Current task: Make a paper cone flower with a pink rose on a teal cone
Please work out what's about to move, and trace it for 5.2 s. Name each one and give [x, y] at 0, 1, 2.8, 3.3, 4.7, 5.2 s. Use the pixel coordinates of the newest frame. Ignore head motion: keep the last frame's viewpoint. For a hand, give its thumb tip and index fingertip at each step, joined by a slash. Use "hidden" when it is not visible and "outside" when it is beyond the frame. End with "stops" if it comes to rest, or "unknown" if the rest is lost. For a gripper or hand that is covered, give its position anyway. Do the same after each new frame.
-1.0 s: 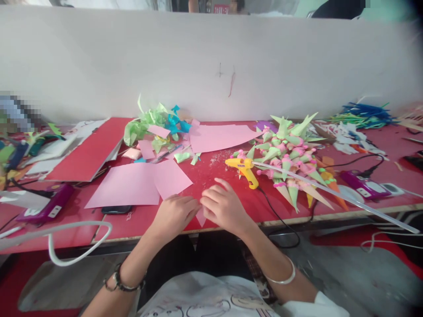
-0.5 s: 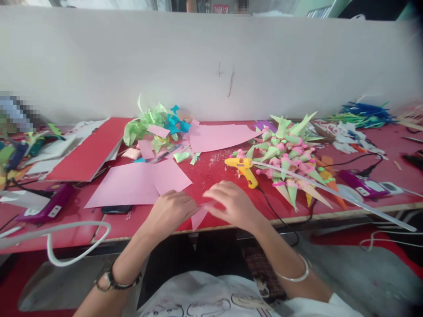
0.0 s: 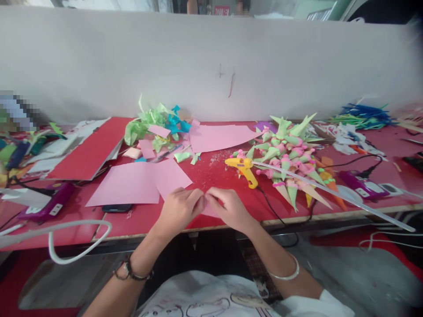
small pink folded paper triangle: [208, 208] [195, 188] [194, 172] stops
left hand: [201, 197]/[199, 203] [194, 178]/[189, 189] [195, 172]/[191, 179] [192, 168]/[183, 178] [199, 175]/[199, 183] [198, 172]/[195, 178]
right hand: [207, 197]/[212, 207] [206, 196]/[200, 189] [198, 172]/[201, 177] [202, 171]/[196, 169] [201, 172]/[202, 173] [200, 173]/[197, 175]

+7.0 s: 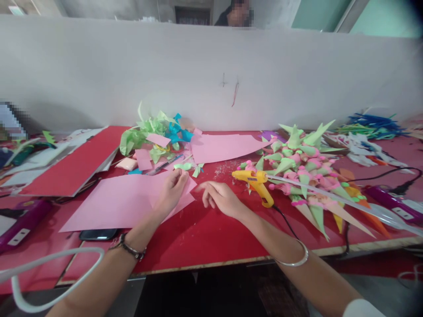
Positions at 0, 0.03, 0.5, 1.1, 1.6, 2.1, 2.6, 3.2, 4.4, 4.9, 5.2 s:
small pink folded paper triangle: [187, 183] [187, 183] [190, 185] [190, 186] [196, 192] [207, 205] [200, 200] [205, 188] [206, 186] [202, 180] [204, 184]
pink paper sheet: [169, 193] [169, 193] [169, 193] [169, 193] [169, 193] [169, 193] [169, 193] [169, 193] [169, 193] [175, 203] [177, 217]
left hand: [188, 173]/[183, 184] [186, 172]/[182, 184] [189, 174]/[185, 185] [190, 174]/[185, 185] [198, 183]/[192, 194] [206, 192]/[197, 203] [196, 183]/[186, 199] [202, 188]/[200, 206] [188, 188]/[184, 182] [192, 247]/[192, 213] [187, 262]/[192, 226]
right hand: [205, 185]/[196, 193] [205, 184]/[194, 189] [205, 188]/[193, 184] [211, 194]/[195, 190] [202, 193]/[201, 198] [207, 195]/[215, 203] [204, 190]/[203, 196] [205, 185]/[206, 193] [212, 177]/[208, 180] [200, 201]/[192, 187] [193, 236]/[184, 211]

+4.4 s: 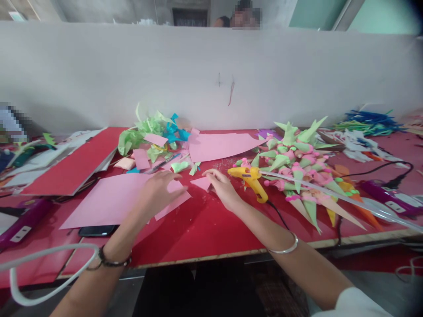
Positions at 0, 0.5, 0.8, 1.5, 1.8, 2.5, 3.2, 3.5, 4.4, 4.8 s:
pink paper sheet: [171, 196] [169, 195] [171, 203] [190, 223] [196, 231] [211, 221] [209, 221] [208, 221] [208, 217] [208, 216]
left hand: [184, 186]/[180, 180] [188, 242]/[188, 209] [183, 256]/[187, 221] [190, 254]/[198, 218] [185, 252]/[194, 217] [202, 239]/[206, 205] unknown
right hand: [207, 174]/[204, 177] [196, 197]/[188, 185] [189, 231]/[180, 208] [205, 268]/[198, 241] [209, 251]/[205, 251] [219, 222]/[219, 225] [207, 210]/[212, 213] [208, 207]/[213, 212] [208, 203]/[214, 208] [208, 203]/[214, 208]

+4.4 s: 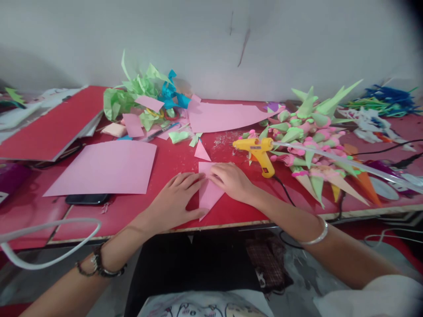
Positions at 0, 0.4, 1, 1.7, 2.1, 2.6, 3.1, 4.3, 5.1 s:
pink paper sheet: [210, 188] [209, 188] [210, 186] [210, 187] [210, 187] [210, 187] [214, 183] [214, 185] [214, 207]
left hand: [206, 209]/[209, 178] [205, 215]/[209, 182] [203, 210]/[212, 192] [203, 212]/[212, 190] [203, 213]/[211, 188] [200, 217]/[209, 187] [198, 219]/[205, 183] [193, 224]/[199, 171] [211, 224]/[218, 208]
right hand: [209, 175]/[215, 180] [210, 175]/[215, 181] [210, 174]/[215, 181] [211, 174]/[215, 181] [211, 174]/[216, 181] [214, 175]/[213, 173] [222, 220]/[206, 218] [233, 197]/[225, 181] [225, 238]/[220, 213]

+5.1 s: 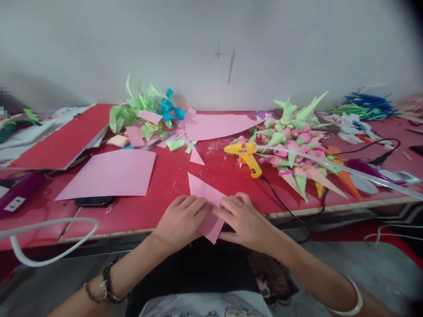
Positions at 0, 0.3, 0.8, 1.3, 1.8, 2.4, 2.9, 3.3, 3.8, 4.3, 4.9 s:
pink paper sheet: [208, 205] [198, 211] [208, 208] [208, 196] [205, 196] [203, 196] [205, 196] [205, 195] [198, 189] [204, 192] [210, 191]
left hand: [204, 221]/[211, 207] [188, 223]/[203, 218] [188, 214]/[199, 213] [196, 210]/[195, 210] [184, 201]/[191, 191] [163, 216]/[188, 212] [162, 217]/[185, 212] [162, 218]/[185, 212] [192, 198]/[200, 190] [204, 200]/[200, 181] [204, 192]/[202, 178]
right hand: [218, 233]/[212, 211] [217, 223]/[209, 212] [224, 210]/[210, 207] [213, 206]/[215, 209] [215, 198]/[218, 204] [214, 200]/[206, 194] [239, 213]/[217, 209] [239, 201]/[223, 194] [212, 193]/[203, 198] [211, 176]/[206, 174] [214, 176]/[209, 169]

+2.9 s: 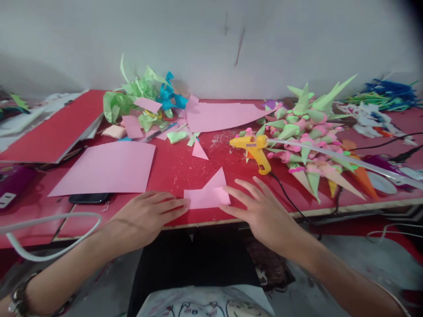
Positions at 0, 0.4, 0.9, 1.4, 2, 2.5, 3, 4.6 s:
pink paper sheet: [208, 194] [209, 193] [201, 187] [207, 189] [214, 187] [214, 191] [214, 193] [193, 193]
left hand: [162, 216]/[186, 210] [162, 217]/[187, 211] [195, 198]/[204, 189] [207, 198]/[202, 177] [207, 189]/[205, 174] [207, 191]/[207, 174] [207, 190]/[207, 172] [172, 139]/[171, 124]
right hand: [245, 212]/[221, 207] [246, 201]/[229, 193] [216, 192]/[206, 196] [215, 172]/[209, 170] [218, 171]/[213, 164] [224, 175]/[217, 170] [228, 189]/[224, 172] [194, 208]/[194, 175]

